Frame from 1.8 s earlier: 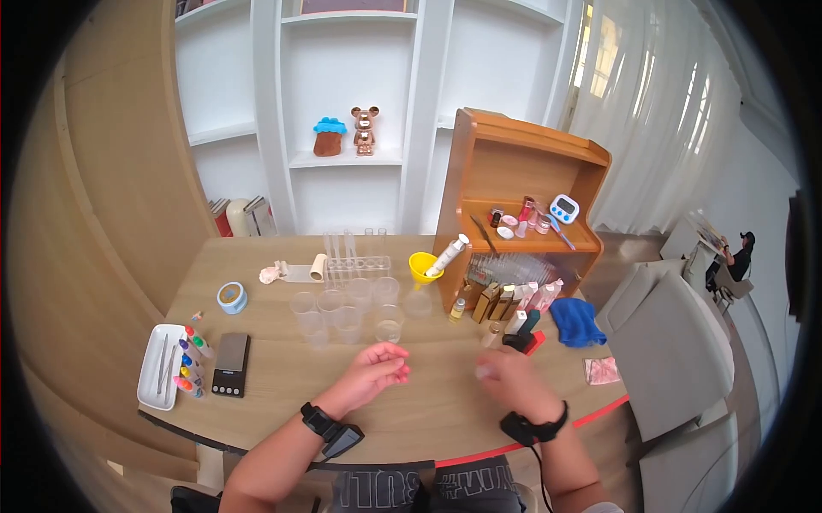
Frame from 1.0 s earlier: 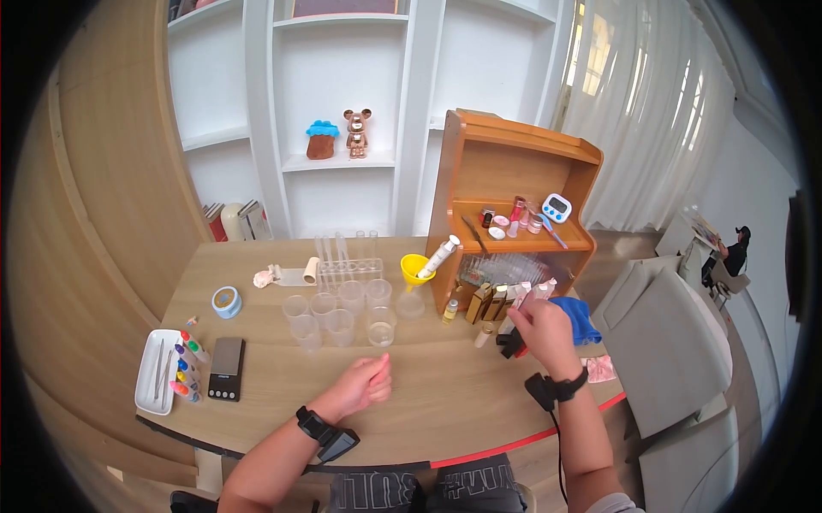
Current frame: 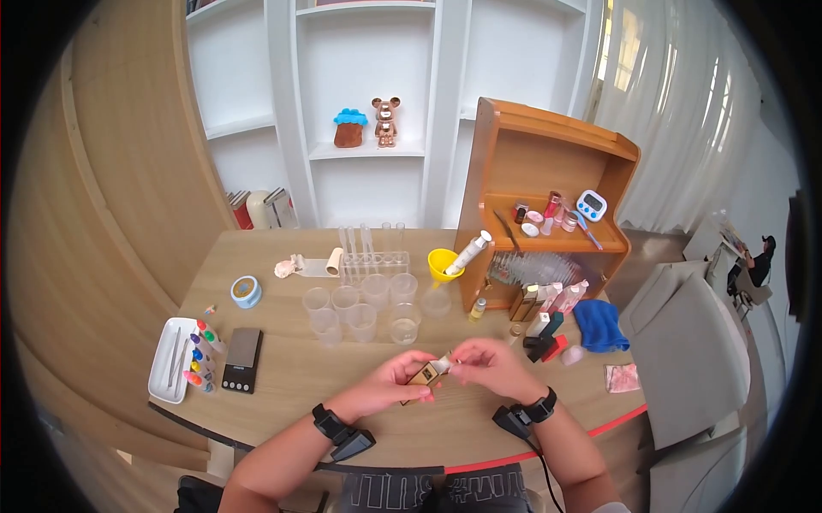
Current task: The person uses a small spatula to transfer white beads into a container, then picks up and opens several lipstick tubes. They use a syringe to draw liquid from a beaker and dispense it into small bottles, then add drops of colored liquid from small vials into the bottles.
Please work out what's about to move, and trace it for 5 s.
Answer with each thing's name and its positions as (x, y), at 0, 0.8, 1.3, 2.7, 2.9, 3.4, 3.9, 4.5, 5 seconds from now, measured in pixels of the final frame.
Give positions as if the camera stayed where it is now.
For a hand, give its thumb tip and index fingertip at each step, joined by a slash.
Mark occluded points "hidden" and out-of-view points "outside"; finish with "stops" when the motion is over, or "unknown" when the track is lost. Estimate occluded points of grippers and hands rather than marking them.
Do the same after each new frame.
white square lipstick: (537, 324) (537, 324) (537, 324) (537, 324) (537, 324) (537, 324) (493, 334) (452, 352) (435, 363)
left hand: (426, 389)/(436, 359) (429, 385)/(432, 342) (429, 384)/(431, 348) (428, 384)/(434, 353) (429, 384)/(435, 355) (429, 386)/(438, 357) (428, 390)/(437, 357) (430, 398)/(425, 365) (433, 391)/(426, 360)
right hand: (456, 369)/(457, 361) (557, 315)/(567, 312) (542, 312)/(554, 308) (547, 308)/(551, 320) (546, 306)/(549, 319) (545, 305)/(550, 312) (501, 343)/(509, 328) (468, 361)/(464, 348) (452, 369)/(455, 341)

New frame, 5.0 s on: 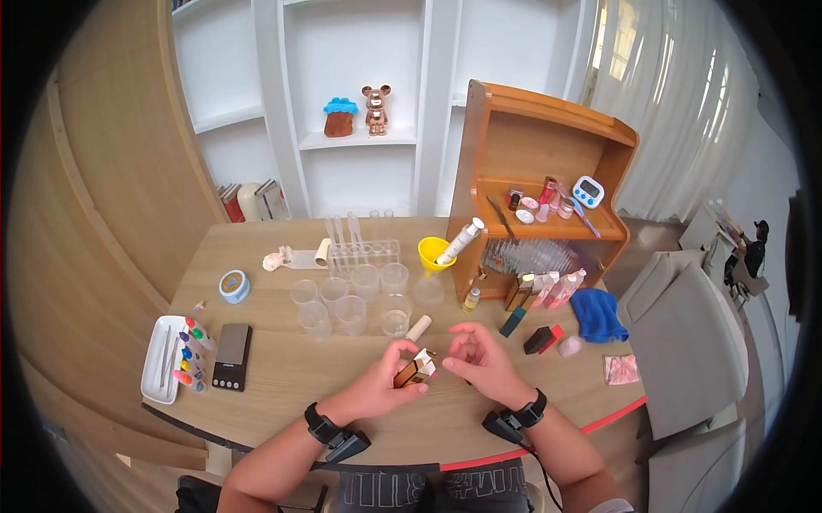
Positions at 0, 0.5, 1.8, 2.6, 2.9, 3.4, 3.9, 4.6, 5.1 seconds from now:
gold lipstick box: (411, 372) (406, 384) (423, 378) (502, 296) stops
gold lipstick box: (518, 291) (518, 291) (518, 291) hidden hidden (528, 283) (421, 366) (420, 369) (413, 362)
beige round lipstick: (417, 330) (417, 330) (417, 330) (417, 330) (417, 330) (417, 330) (417, 330) (451, 320) (448, 333)
left hand: (426, 386)/(418, 354) (425, 383)/(419, 365) (431, 395)/(422, 329) (426, 389)/(433, 354) (429, 391)/(437, 362) (425, 384)/(432, 359) (422, 387)/(430, 366) stops
right hand: (445, 363)/(448, 334) (432, 377)/(430, 366) (436, 383)/(432, 359) (517, 285)/(509, 281) (532, 285)/(524, 278) (555, 289)/(555, 260) (437, 334)/(436, 314) (449, 335)/(445, 321) (447, 343)/(441, 324)

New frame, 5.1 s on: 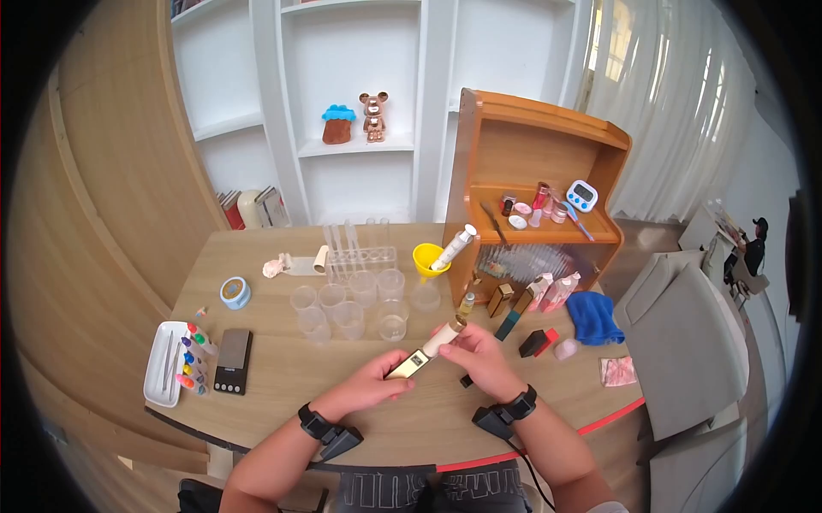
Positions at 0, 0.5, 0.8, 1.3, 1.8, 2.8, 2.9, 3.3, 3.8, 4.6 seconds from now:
beige round lipstick: (443, 337) (439, 336) (437, 334) (446, 338) (449, 350) (427, 347) hidden hidden hidden hidden
left hand: (416, 384)/(420, 367) (410, 365)/(414, 368) (401, 353)/(409, 361) (401, 356)/(413, 358) (410, 366)/(419, 362) (402, 357)/(415, 360) (402, 357)/(416, 360) (404, 359)/(415, 364) (404, 361)/(413, 371) (410, 361)/(415, 353)
right hand: (441, 346)/(436, 329) (444, 341)/(443, 316) (448, 335)/(442, 322) (459, 332)/(452, 324) (459, 340)/(453, 336) (430, 360)/(425, 336) (431, 360)/(425, 336) (428, 360)/(417, 337) (430, 360)/(429, 339) (428, 353)/(428, 344)

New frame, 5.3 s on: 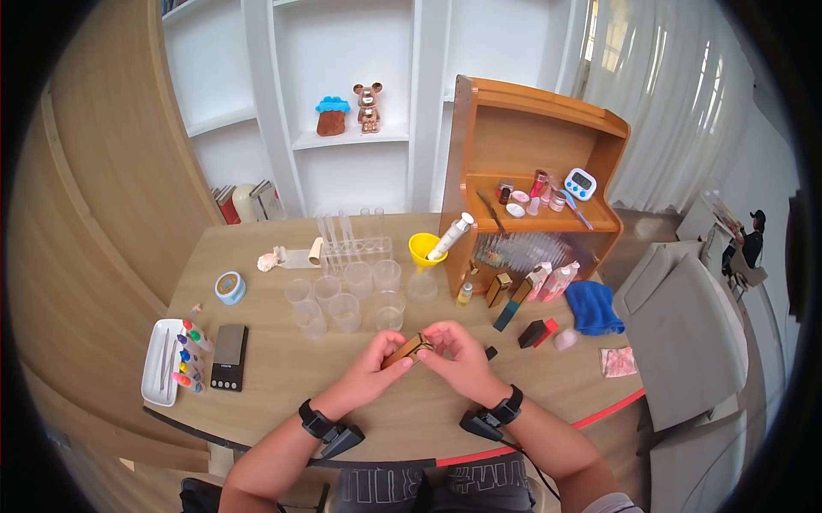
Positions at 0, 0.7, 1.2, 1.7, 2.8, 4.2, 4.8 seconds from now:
gold lipstick box: (405, 350) (419, 335) (414, 338) (415, 347) (410, 336) stops
left hand: (411, 362)/(408, 341) (395, 344)/(401, 338) (386, 337)/(396, 337) (388, 337)/(397, 338) (380, 330)/(387, 342) (381, 331)/(385, 335) (387, 335)/(389, 336)
right hand: (421, 356)/(425, 334) (440, 335)/(442, 315) (440, 344)/(434, 323) (432, 361)/(447, 348) (437, 353)/(440, 327) (439, 341)/(441, 329) (444, 328)/(444, 328)

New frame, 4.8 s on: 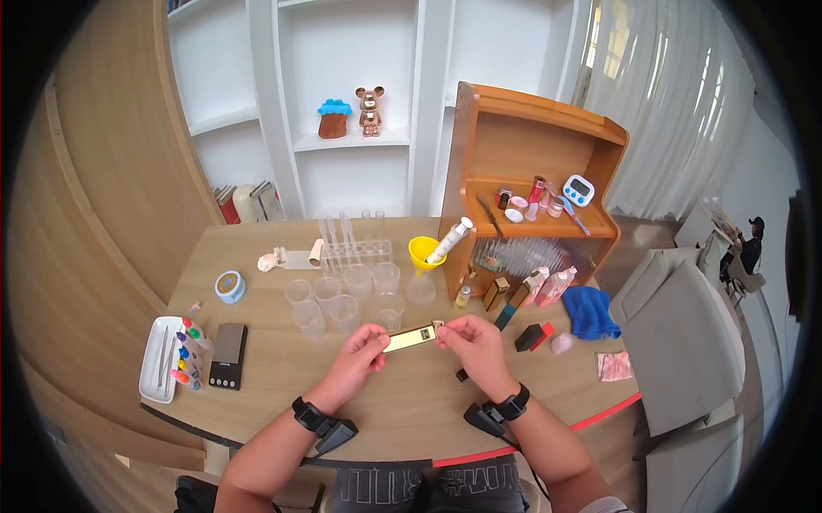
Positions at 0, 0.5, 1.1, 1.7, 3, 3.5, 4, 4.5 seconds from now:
gold lipstick box: (410, 339) (410, 336) (499, 284) (513, 288) (509, 294) stops
left hand: (385, 336)/(388, 337) (386, 338)/(389, 338) (390, 345)/(397, 332) (396, 347)/(400, 337) (396, 349)/(403, 345) stops
right hand: (442, 330)/(441, 330) (437, 337)/(438, 330) (520, 299)/(522, 272) (521, 286)/(511, 273) (517, 331)/(525, 311) (512, 280)/(526, 280) (521, 285)/(515, 276) (513, 294)/(515, 279)

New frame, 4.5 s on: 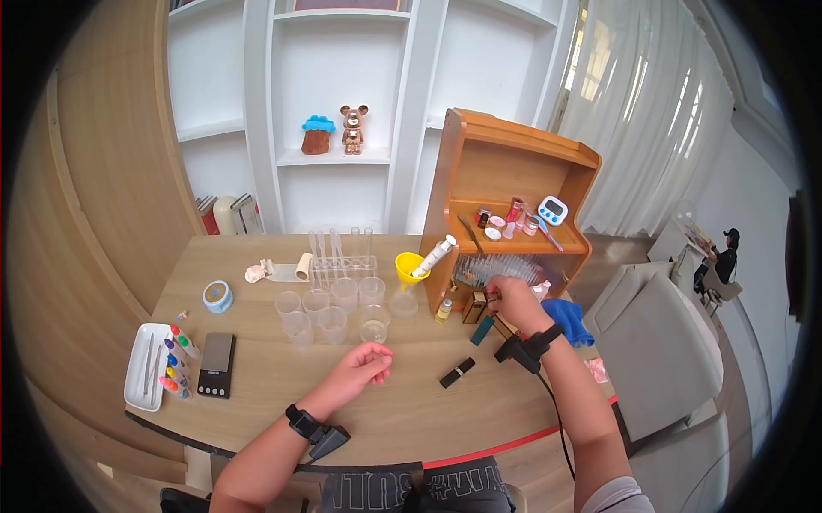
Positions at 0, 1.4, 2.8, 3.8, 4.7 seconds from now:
gold lipstick box: hidden (372, 336) (386, 350) (393, 355) (397, 357)
black lipstick: (457, 372) (457, 372) (425, 345) hidden hidden
left hand: (387, 358)/(393, 357) (358, 339)/(363, 331) (373, 348)/(374, 345) (378, 346)/(387, 353) (385, 356)/(388, 354)
right hand: (491, 306)/(493, 292) (425, 315)/(419, 314) (425, 359)/(422, 337) (420, 354)/(420, 342) (424, 347)/(421, 343)

